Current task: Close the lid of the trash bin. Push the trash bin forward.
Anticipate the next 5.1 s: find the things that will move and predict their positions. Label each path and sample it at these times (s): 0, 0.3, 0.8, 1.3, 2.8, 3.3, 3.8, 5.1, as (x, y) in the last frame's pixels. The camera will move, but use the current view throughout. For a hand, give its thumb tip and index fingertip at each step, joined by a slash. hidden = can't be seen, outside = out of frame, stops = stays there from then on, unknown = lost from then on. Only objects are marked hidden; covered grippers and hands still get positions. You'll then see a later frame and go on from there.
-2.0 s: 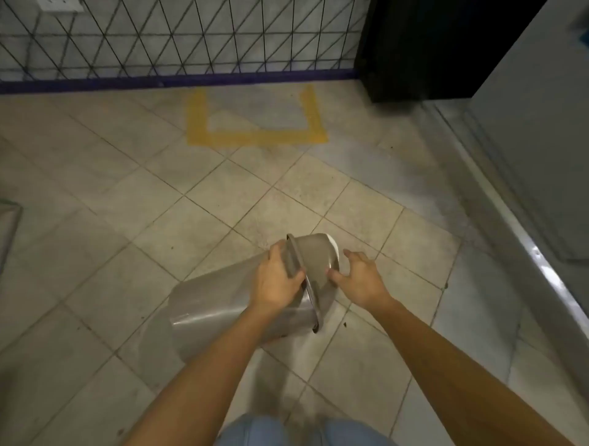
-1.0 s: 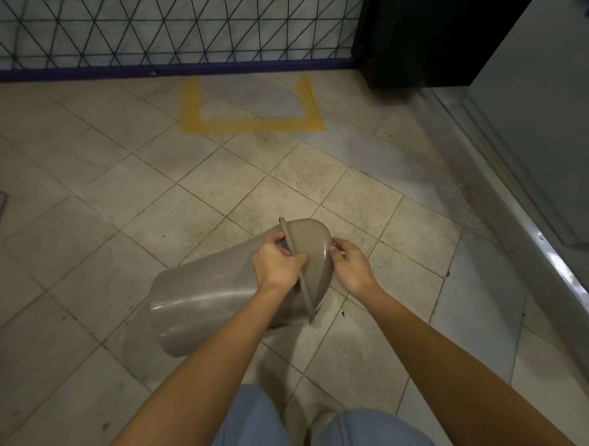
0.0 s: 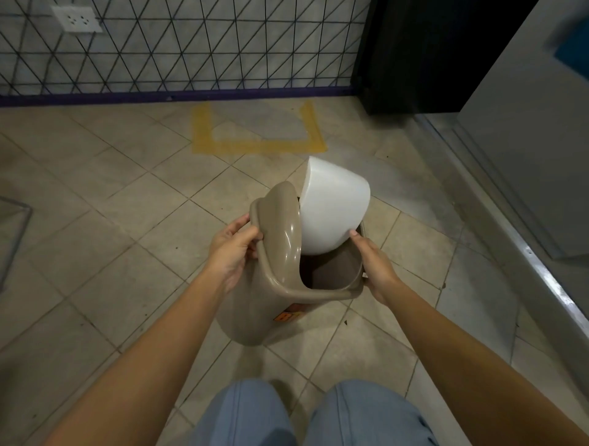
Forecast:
brown trash bin with white swing lid: (290, 257) (301, 254) (302, 247) (305, 251) (284, 208) (282, 187) (275, 166) (275, 137)
left hand: (261, 236)/(255, 213) (256, 238)/(255, 221) (248, 249)/(244, 229) (246, 245)/(248, 221) (262, 254)/(264, 242) (262, 227)/(273, 217) (256, 206)/(267, 193) (260, 165)/(260, 153)
right hand: (349, 230)/(347, 236) (350, 226)/(348, 226) (340, 234)/(352, 218) (336, 261)/(361, 220) (313, 249)/(317, 235) (313, 222)/(299, 213) (307, 202)/(293, 189) (293, 169)/(300, 143)

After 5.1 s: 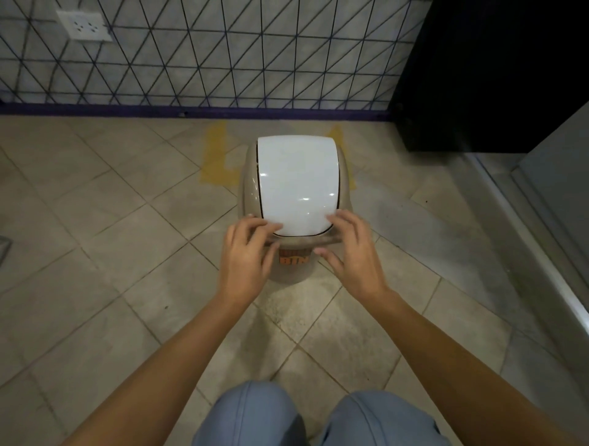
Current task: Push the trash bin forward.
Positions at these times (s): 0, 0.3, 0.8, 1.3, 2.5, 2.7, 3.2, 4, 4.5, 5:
brown trash bin with white swing lid: (296, 204) (297, 201) (294, 182) (295, 155) (286, 116) (284, 110) (285, 101) (284, 82) (283, 72) (283, 63)
left hand: (273, 241)/(274, 225) (277, 237)/(253, 201) (275, 212)/(245, 177) (279, 186)/(248, 150) (275, 139)/(250, 109) (274, 133)/(251, 100) (273, 121)/(251, 93) (270, 104)/(248, 71) (269, 93)/(249, 60) (270, 82)/(251, 52)
right hand: (316, 248)/(329, 214) (315, 232)/(350, 194) (310, 212)/(343, 178) (310, 186)/(336, 155) (305, 143)/(326, 119) (302, 139)/(324, 115) (302, 126)/(321, 103) (301, 107)/(317, 74) (299, 94)/(313, 62) (300, 84)/(313, 54)

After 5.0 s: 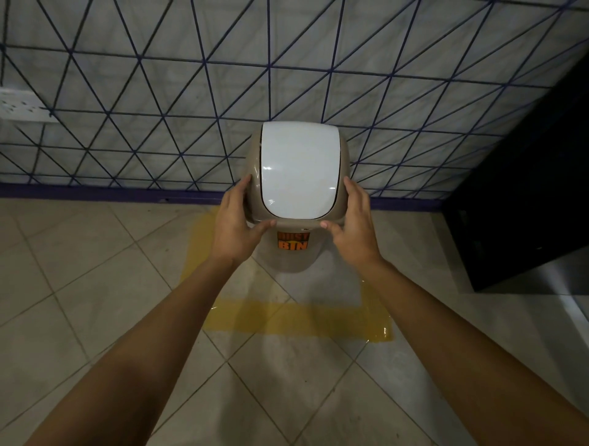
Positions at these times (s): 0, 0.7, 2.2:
left hand: (274, 221)/(247, 174) (269, 205)/(251, 160) (275, 205)/(259, 167)
right hand: (323, 222)/(347, 177) (324, 209)/(346, 165) (326, 207)/(345, 161)

